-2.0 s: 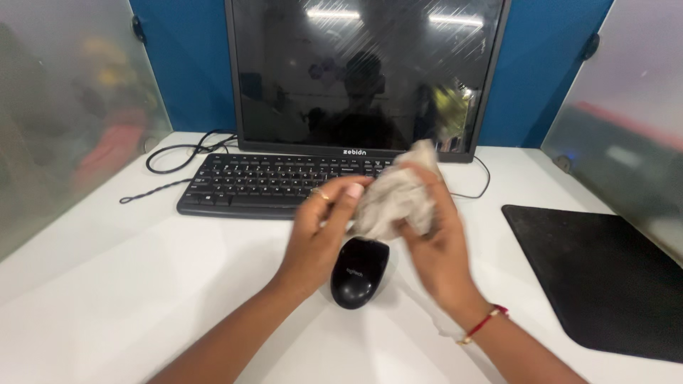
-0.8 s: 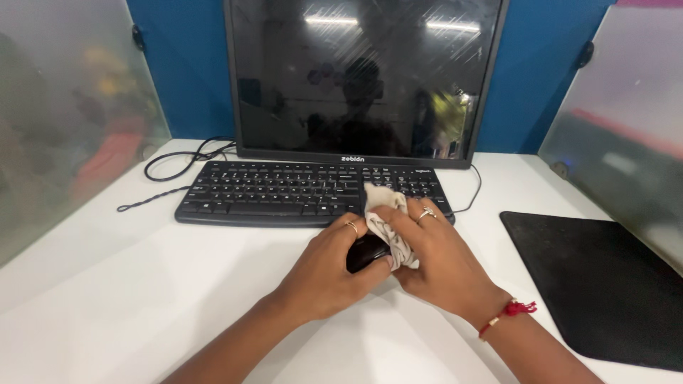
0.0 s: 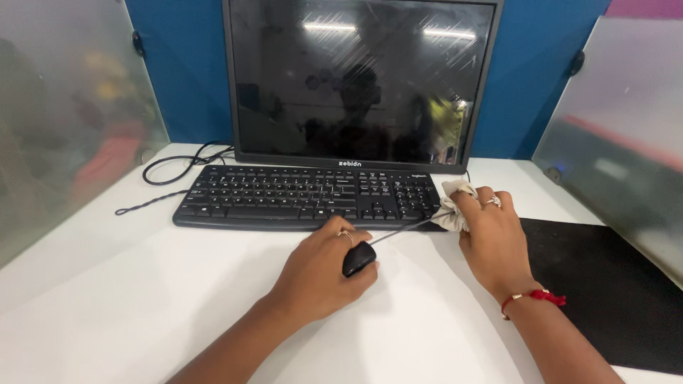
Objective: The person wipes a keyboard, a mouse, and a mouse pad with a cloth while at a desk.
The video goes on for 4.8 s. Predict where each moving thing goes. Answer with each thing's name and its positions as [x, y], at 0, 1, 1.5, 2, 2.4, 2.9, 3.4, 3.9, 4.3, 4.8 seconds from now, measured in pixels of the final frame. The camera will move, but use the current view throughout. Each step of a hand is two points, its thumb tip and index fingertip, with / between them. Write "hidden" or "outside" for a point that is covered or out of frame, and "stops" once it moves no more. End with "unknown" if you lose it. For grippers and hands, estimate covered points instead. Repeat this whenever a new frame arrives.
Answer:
beige cloth: [454, 205] [454, 185] [467, 176] [474, 166] [505, 173] [583, 194] [572, 220] [559, 239] [550, 238] [522, 197]
black wired mouse: [354, 259] [331, 255] [331, 255] [331, 255] [338, 266] [378, 210] [372, 188] [359, 193] stops
black mouse pad: [592, 290] [592, 290] [592, 290] [592, 290] [592, 290] [592, 290] [592, 290] [592, 290] [599, 288] [456, 271]
left hand: [373, 269]/[365, 241] [444, 211]/[435, 228] [436, 214]/[423, 234] [433, 217]/[427, 230] [357, 298]/[350, 249] [405, 205]/[376, 198] [387, 195]/[366, 181] [508, 233]/[475, 224] [521, 244]/[507, 247] [404, 217]/[406, 222]
right hand: [470, 234]/[455, 199] [471, 210]/[452, 175] [481, 193]/[468, 171] [471, 172]/[466, 144] [510, 165]/[511, 138] [594, 176]/[596, 161] [570, 203]/[586, 190] [557, 229]/[580, 219] [542, 232]/[566, 222] [518, 191]/[528, 177]

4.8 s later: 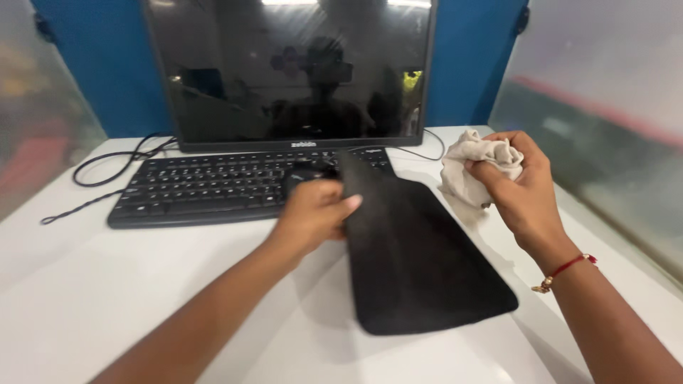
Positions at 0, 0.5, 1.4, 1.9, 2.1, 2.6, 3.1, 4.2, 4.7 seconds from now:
beige cloth: [475, 167] [330, 244] [294, 220] [388, 209] [411, 204] [301, 244] [405, 229] [369, 245] [415, 235]
black mouse pad: [416, 247] [393, 275] [404, 273] [391, 271] [378, 256] [368, 240] [357, 241] [339, 226] [343, 226]
left hand: [357, 198]/[361, 202] [310, 237]/[311, 234] [303, 234]/[308, 228] [307, 224]/[306, 226] [294, 208]/[288, 197] [292, 219]/[297, 198] [288, 216]/[297, 200] [290, 230]/[288, 187] [295, 223]/[292, 186]
right hand: [470, 161]/[480, 145] [343, 279]/[323, 225] [303, 238]/[291, 207] [396, 226]/[393, 211] [413, 206]/[410, 184] [299, 269]/[285, 241] [406, 243]/[411, 229] [374, 259]/[378, 238] [421, 235]/[430, 223]

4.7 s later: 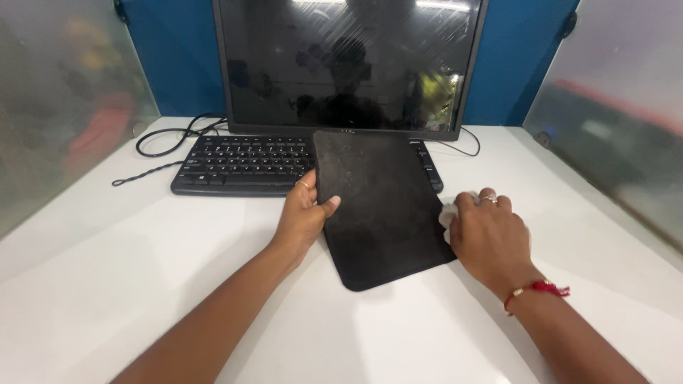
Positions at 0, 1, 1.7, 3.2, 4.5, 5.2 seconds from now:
beige cloth: [449, 219] [434, 224] [358, 223] [402, 187] [459, 190] [471, 167]
black mouse pad: [379, 208] [378, 210] [385, 209] [383, 214] [390, 240] [370, 142]
left hand: [338, 199]/[336, 167] [339, 223]/[334, 168] [329, 195]/[337, 176] [330, 199]/[333, 167] [333, 190]/[337, 169] [288, 107]/[291, 83]
right hand: [455, 219]/[464, 209] [435, 231]/[445, 213] [356, 238]/[354, 200] [404, 194]/[413, 177] [456, 197]/[462, 180] [445, 132]/[446, 151]

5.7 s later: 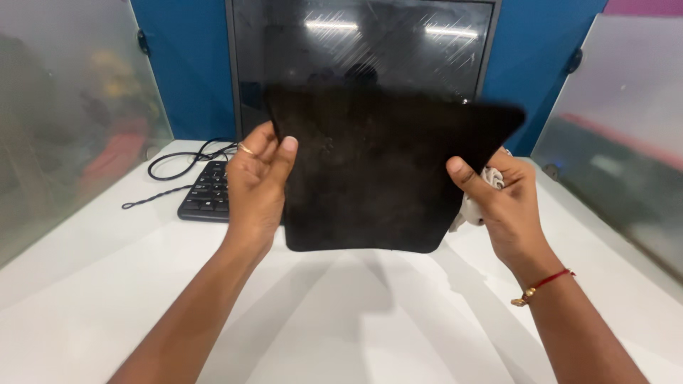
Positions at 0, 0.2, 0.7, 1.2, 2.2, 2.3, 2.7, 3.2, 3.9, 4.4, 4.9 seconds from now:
beige cloth: [477, 201] [478, 204] [476, 204] [397, 216] [319, 260] [319, 275] [359, 266] [421, 206] [404, 236] [478, 246] [459, 237]
black mouse pad: [374, 174] [378, 187] [376, 197] [313, 197] [378, 261] [380, 261] [383, 247] [380, 253] [381, 261] [377, 225] [364, 193]
left hand: [294, 143]/[301, 128] [301, 151]/[305, 146] [307, 160]/[318, 152] [274, 158]/[321, 176] [310, 206]/[319, 211] [312, 214]/[321, 212] [312, 219]/[324, 216] [311, 214]/[322, 212] [321, 233]/[328, 218] [312, 192]/[318, 175] [297, 169]/[301, 155]
right hand: [454, 166]/[462, 182] [453, 169]/[454, 180] [448, 168]/[444, 165] [387, 255]/[365, 225] [317, 269]/[305, 238] [312, 296]/[297, 267] [365, 275]/[353, 251] [431, 201]/[426, 183] [415, 250]/[389, 223] [452, 219]/[451, 216] [440, 201]/[450, 217]

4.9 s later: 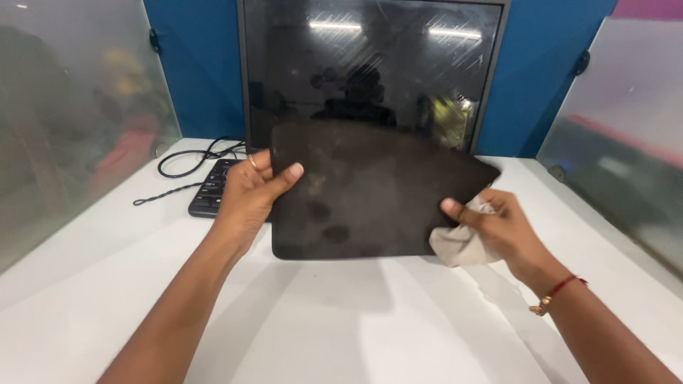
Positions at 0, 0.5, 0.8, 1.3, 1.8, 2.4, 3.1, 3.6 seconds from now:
beige cloth: [464, 237] [462, 181] [443, 151] [443, 198] [442, 219] [402, 198] [338, 178] [329, 179]
black mouse pad: [368, 192] [364, 154] [345, 170] [316, 201] [313, 200] [268, 211] [231, 224] [234, 222]
black keyboard: [219, 188] [219, 188] [219, 188] [219, 188] [319, 179] [262, 186] [202, 214] [205, 205]
left hand: [303, 168]/[307, 155] [274, 101]/[271, 139] [288, 154]/[285, 118] [264, 190]/[253, 172] [222, 165]/[195, 190] [164, 190]/[118, 213] [98, 231]/[42, 268] [205, 251]/[168, 175]
right hand: [446, 201]/[456, 217] [450, 155]/[447, 143] [436, 170]/[415, 145] [445, 185]/[443, 170] [436, 187]/[450, 197] [389, 175]/[388, 178] [336, 165]/[333, 160] [321, 171]/[334, 166]

